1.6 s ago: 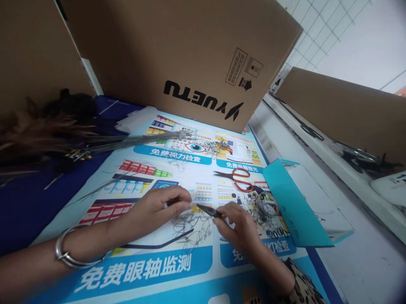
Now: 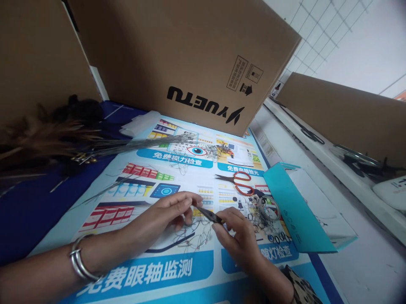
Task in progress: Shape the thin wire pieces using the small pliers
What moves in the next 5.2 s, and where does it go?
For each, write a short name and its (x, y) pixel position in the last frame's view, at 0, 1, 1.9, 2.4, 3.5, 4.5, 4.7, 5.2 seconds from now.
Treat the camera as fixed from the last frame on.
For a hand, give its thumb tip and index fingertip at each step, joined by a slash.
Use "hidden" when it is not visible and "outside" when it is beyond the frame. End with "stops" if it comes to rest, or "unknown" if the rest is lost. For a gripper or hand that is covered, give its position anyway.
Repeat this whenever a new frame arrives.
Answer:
small yellow-handled pliers: (214, 218) (211, 221) (214, 214) (215, 212) (213, 209) (218, 217) stops
bunch of thin bent wire pieces: (197, 234) (197, 234) (200, 233) (198, 231) (199, 236) (205, 243) (203, 248) (201, 247)
left hand: (193, 199)/(201, 203) (198, 213)/(194, 225) (194, 213)/(195, 219) (197, 223)/(194, 226) (199, 219)/(194, 226) (206, 230)/(210, 223) (205, 233)/(207, 237) (197, 229)/(198, 236)
right hand: (217, 225)/(215, 222) (214, 228)/(212, 226) (218, 220)/(216, 222) (218, 218)/(215, 218) (215, 214)/(210, 221) (221, 222)/(212, 226) (221, 221)/(211, 226) (220, 219)/(211, 226)

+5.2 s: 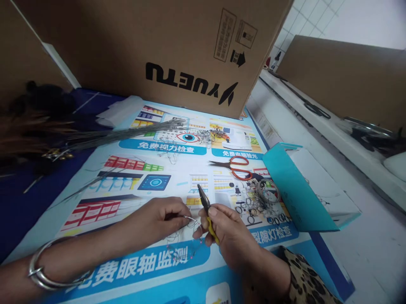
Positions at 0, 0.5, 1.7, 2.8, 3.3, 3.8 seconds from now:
small yellow-handled pliers: (207, 206) (210, 201) (223, 190) (224, 189) (221, 192) (217, 194)
bunch of thin bent wire pieces: (192, 236) (192, 238) (198, 229) (202, 226) stops
left hand: (189, 218)/(191, 225) (189, 220)/(192, 221) (186, 221)/(189, 222) (188, 230)/(188, 221) (188, 222)/(186, 218) (183, 219)/(184, 221)
right hand: (211, 207)/(202, 215) (215, 202)/(207, 211) (229, 190)/(219, 193) (229, 191)/(220, 193) (226, 194)/(218, 197) (222, 196)/(215, 200)

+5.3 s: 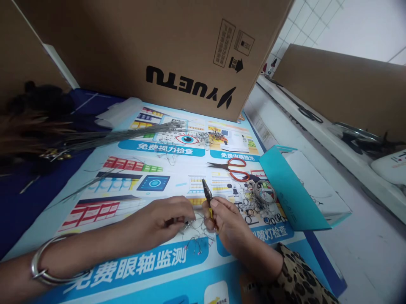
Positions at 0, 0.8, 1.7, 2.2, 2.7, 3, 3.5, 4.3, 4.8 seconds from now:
small yellow-handled pliers: (209, 198) (210, 213) (207, 218) (205, 220) (204, 221) (205, 221) (206, 218) (205, 223) (206, 221)
bunch of thin bent wire pieces: (198, 234) (195, 231) (191, 244) (188, 247) stops
left hand: (183, 221)/(195, 222) (180, 220)/(193, 220) (179, 227)/(188, 225) (180, 232)/(187, 225) (180, 230)/(185, 223) (179, 228)/(185, 218) stops
right hand: (214, 201)/(207, 208) (214, 218)/(213, 222) (210, 223)/(208, 224) (207, 226)/(205, 227) (207, 228)/(204, 228) (208, 228)/(206, 227) stops

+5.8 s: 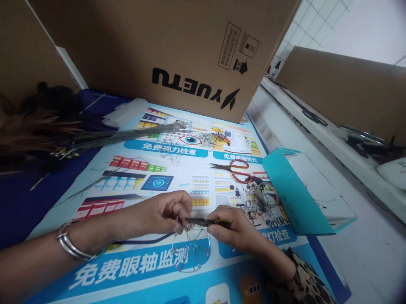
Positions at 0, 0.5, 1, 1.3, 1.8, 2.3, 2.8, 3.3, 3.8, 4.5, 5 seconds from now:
bunch of thin bent wire pieces: (190, 247) (191, 247) (191, 249) (191, 249) (191, 250) (185, 245) (189, 243) (188, 237) (192, 238) (185, 236) (185, 235)
left hand: (185, 230)/(188, 216) (185, 229)/(188, 215) (182, 231)/(188, 219) (182, 231)/(189, 218) (185, 229)/(189, 218) (179, 231)/(188, 227) (189, 238)/(187, 238) (194, 221)/(187, 224) (198, 220)/(187, 223) (193, 213)/(191, 219) (194, 211)/(188, 216)

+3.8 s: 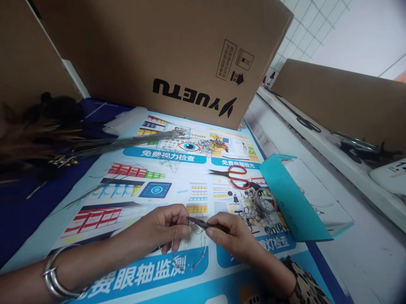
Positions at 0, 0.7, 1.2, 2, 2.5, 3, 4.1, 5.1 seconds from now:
left hand: (195, 227)/(185, 231) (191, 221)/(188, 226) (191, 218)/(186, 224) (191, 215)/(185, 223) (191, 216)/(187, 223) (191, 213)/(185, 223) (193, 215)/(190, 224) (194, 220)/(191, 229)
right hand: (209, 232)/(207, 235) (210, 229)/(210, 233) (208, 229)/(208, 232) (207, 229)/(208, 237) (207, 229)/(208, 237) (205, 227)/(205, 240) (206, 225)/(201, 240) (207, 229)/(207, 235)

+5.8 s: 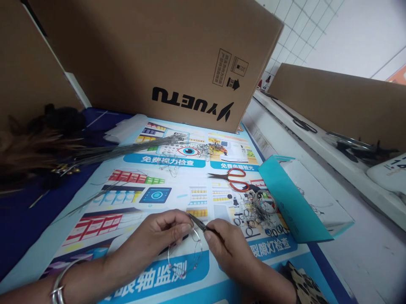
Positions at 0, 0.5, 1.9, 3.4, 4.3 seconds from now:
small yellow-handled pliers: (204, 227) (204, 228) (203, 228) (210, 220) (210, 223)
bunch of thin bent wire pieces: (186, 252) (186, 252) (191, 255) (188, 240) (187, 238)
left hand: (192, 224)/(190, 233) (192, 227)/(192, 233) (194, 230)/(192, 241) (188, 218)/(183, 225) (182, 221)/(183, 223)
right hand: (208, 233)/(207, 239) (208, 234)/(210, 241) (207, 235)/(206, 237) (215, 227)/(212, 223) (214, 228)/(212, 225)

